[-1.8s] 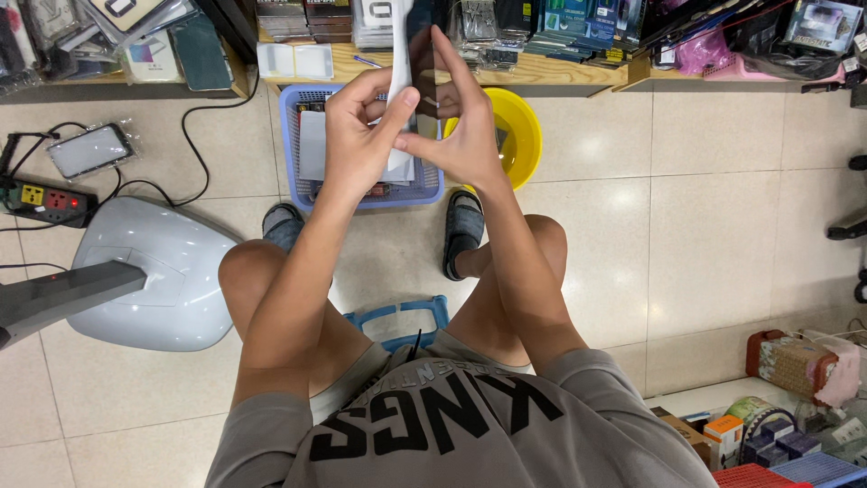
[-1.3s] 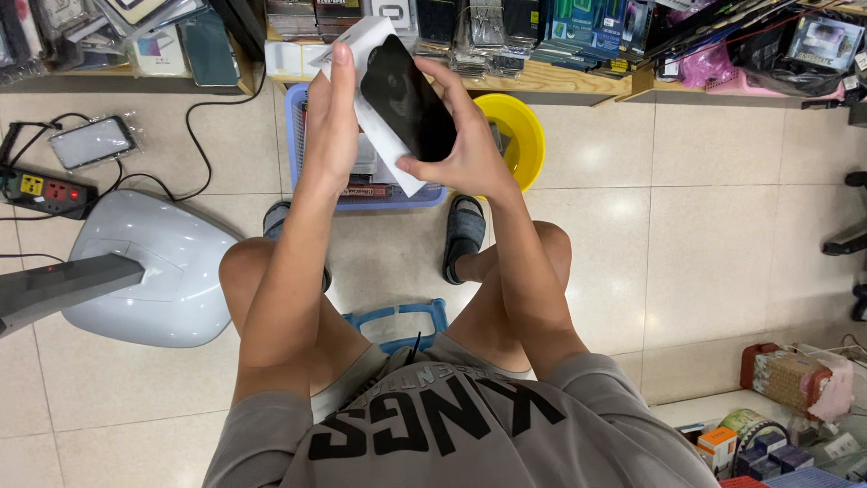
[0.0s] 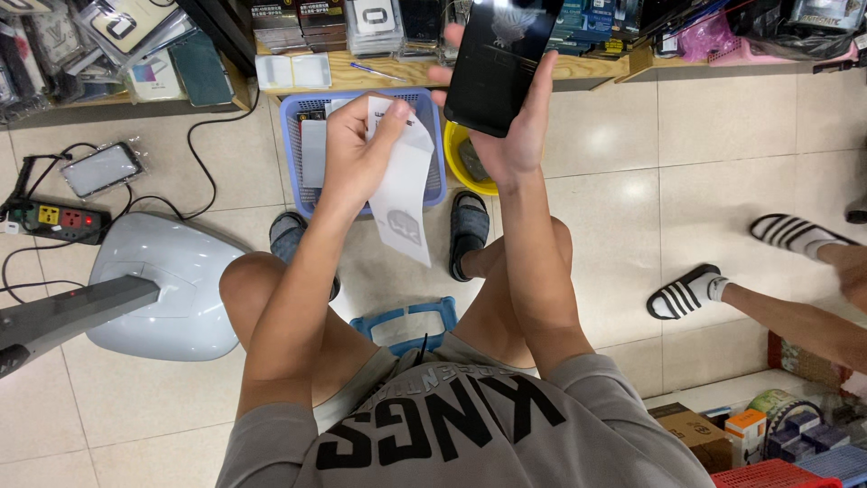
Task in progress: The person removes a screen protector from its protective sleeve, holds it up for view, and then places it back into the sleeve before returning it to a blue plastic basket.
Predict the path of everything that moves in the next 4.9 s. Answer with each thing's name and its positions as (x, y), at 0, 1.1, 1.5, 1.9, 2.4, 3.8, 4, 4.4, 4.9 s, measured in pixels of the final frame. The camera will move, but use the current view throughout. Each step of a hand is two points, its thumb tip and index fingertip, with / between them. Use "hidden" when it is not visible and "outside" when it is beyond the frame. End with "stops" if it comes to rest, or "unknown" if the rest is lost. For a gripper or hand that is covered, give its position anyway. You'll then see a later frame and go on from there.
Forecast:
black screen protector with eagle logo: (501, 57) (474, 89) (466, 90) (478, 93) (474, 92) (471, 94) (460, 98) (445, 104) hidden
white paper sleeve with printed logo: (401, 176) (411, 206) (416, 206) (421, 197) (424, 192) (429, 195) (425, 191) (422, 186) (410, 180)
left hand: (402, 105)/(411, 115) (449, 165)/(399, 175) (448, 166)/(416, 182) (445, 153)/(408, 174) (442, 140)/(398, 164) (441, 136)/(441, 155) (434, 130)/(420, 157) (429, 121)/(410, 152) (413, 107)/(401, 136)
right hand: (551, 57)/(467, 22) (519, 73)/(435, 71) (512, 73)/(432, 68) (522, 73)/(445, 59) (518, 78)/(449, 51) (551, 70)/(508, 13) (532, 66)/(494, 21) (511, 58)/(471, 29) (476, 84)/(418, 103)

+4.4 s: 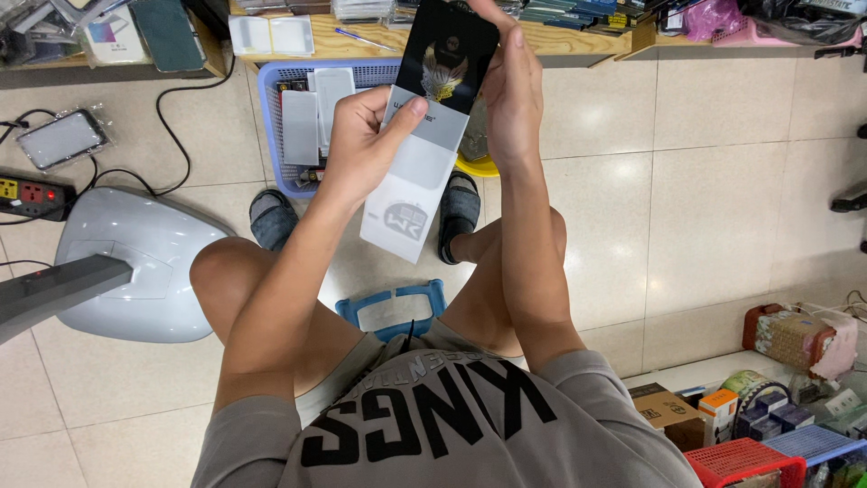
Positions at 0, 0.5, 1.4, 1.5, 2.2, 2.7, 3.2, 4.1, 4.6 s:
white paper sleeve with printed logo: (413, 174) (394, 169) (400, 112) (400, 111) (384, 102) (381, 62) (345, 115) (325, 104) (325, 104)
left hand: (422, 102)/(401, 135) (405, 86)/(391, 118) (411, 106)/(419, 94) (411, 105)/(422, 90) (388, 81)/(391, 68) (254, 34)/(249, 12) (456, 167)/(464, 152) (458, 174)/(468, 161) (466, 176)/(476, 160)
right hand: (517, 34)/outside (477, 64)/(411, 82) (425, 81)/(453, 22) (423, 80)/(451, 29) (415, 86)/(433, 29) (413, 68)/(411, 72) (366, 128)/(367, 125) (307, 161)/(322, 169) (314, 152)/(318, 169)

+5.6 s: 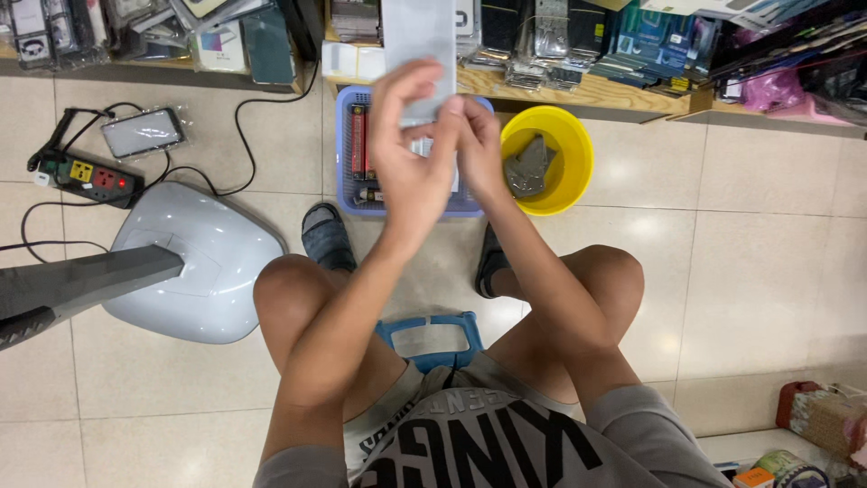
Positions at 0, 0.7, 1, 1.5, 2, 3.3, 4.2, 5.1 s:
black screen protector with eagle logo: hidden hidden (491, 39) (530, 63) (569, 105) (587, 125) (596, 136) (532, 152)
plain white paper sleeve: (420, 47) (483, 121) (493, 133) (515, 154) (545, 186) (555, 198) (518, 153) (523, 112)
left hand: (451, 103)/(441, 72) (474, 96)/(468, 77) (483, 110)/(481, 90) (506, 133)/(508, 112) (530, 171)/(536, 148) (538, 182)/(547, 166) (497, 129)/(481, 160) (510, 132)/(529, 119)
right hand: (450, 106)/(447, 126) (470, 198)/(533, 124) (466, 201)/(505, 156) (603, 146)/(624, 78) (622, 84)/(602, 98) (639, 90)/(616, 113) (666, 94)/(644, 90) (598, 106)/(574, 90)

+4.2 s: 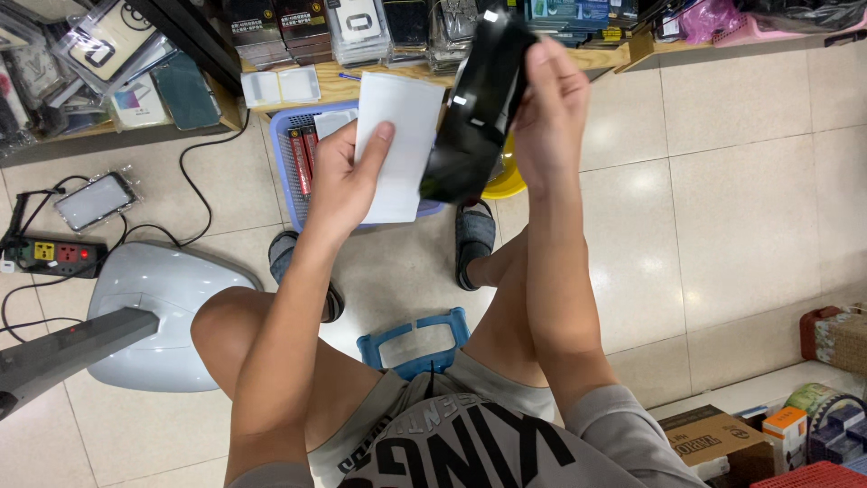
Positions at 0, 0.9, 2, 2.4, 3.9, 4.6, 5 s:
black screen protector with eagle logo: (477, 111) (421, 141) (437, 152) (440, 153) (396, 113) (405, 104) (387, 95)
plain white paper sleeve: (396, 146) (379, 105) (410, 115) (417, 112) (339, 84) (357, 94) (333, 75)
left hand: (386, 126)/(382, 160) (390, 127)/(409, 110) (412, 142)/(427, 114) (414, 145)/(429, 119) (360, 105)/(370, 78) (375, 114)/(383, 80) (358, 104)/(372, 78)
right hand: (529, 54)/(510, 55) (468, 81)/(448, 71) (465, 73)/(475, 98) (461, 76)/(486, 59) (441, 115)/(435, 108) (445, 107)/(443, 96) (403, 161)/(436, 78)

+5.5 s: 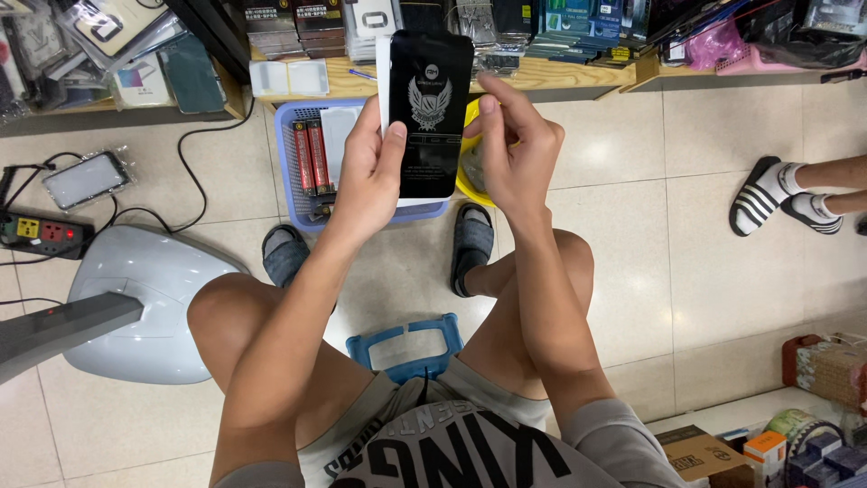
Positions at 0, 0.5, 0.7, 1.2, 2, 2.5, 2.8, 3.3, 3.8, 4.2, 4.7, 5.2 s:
black screen protector with eagle logo: (428, 115) (443, 122) (430, 111) (431, 70) (409, 106) (411, 111) (429, 120) (461, 148) (454, 150) (406, 104) (417, 111) (407, 108)
plain white paper sleeve: (383, 88) (399, 102) (384, 95) (397, 95) (360, 83) (359, 78) (384, 83) (428, 103) (429, 105) (356, 70) (367, 74) (353, 75)
left hand: (401, 118)/(417, 101) (405, 131)/(427, 101) (395, 122)/(412, 95) (375, 108)/(387, 76) (390, 107)/(395, 85) (392, 106)/(399, 76) (406, 113)/(421, 83) (442, 140)/(451, 116) (441, 139)/(452, 116) (390, 96)/(392, 75) (403, 103)/(405, 77) (392, 102)/(392, 78)
right hand: (488, 101)/(480, 78) (474, 106)/(476, 100) (448, 127)/(459, 111) (447, 121)/(451, 116) (440, 126)/(456, 92) (437, 124)/(450, 98) (464, 105)/(484, 72) (473, 103)/(479, 81) (498, 90)/(479, 87) (423, 150)/(440, 100) (464, 111)/(455, 94) (405, 147)/(448, 79)

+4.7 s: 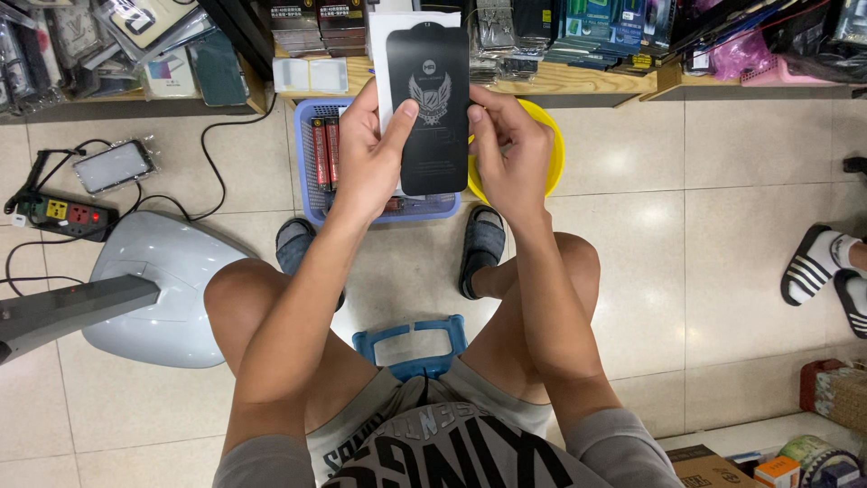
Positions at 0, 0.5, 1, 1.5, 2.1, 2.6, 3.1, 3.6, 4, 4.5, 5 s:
black screen protector with eagle logo: (429, 108) (420, 106) (418, 110) (424, 118) (519, 79) (441, 127) (444, 126) (442, 128) (436, 126) (455, 117) (515, 109)
plain white paper sleeve: (382, 70) (368, 71) (366, 72) (374, 52) (401, 101) (387, 89) (385, 89) (385, 79) (377, 82) (399, 93) (427, 123)
left hand: (416, 100)/(419, 74) (405, 98)/(407, 76) (410, 111)/(398, 75) (402, 106)/(387, 73) (387, 105)/(398, 88) (390, 102)/(408, 82) (395, 96)/(408, 95) (398, 85)/(407, 105) (388, 96)/(399, 93) (411, 105)/(419, 118) (414, 97)/(426, 119)
right hand: (476, 110)/(468, 93) (416, 144)/(462, 78) (404, 158)/(462, 73) (420, 168)/(455, 81) (539, 118)/(519, 58) (484, 119)/(465, 98) (491, 119)/(485, 110) (485, 118)/(460, 100) (478, 121)/(466, 116) (498, 116)/(491, 132) (566, 99)/(536, 95)

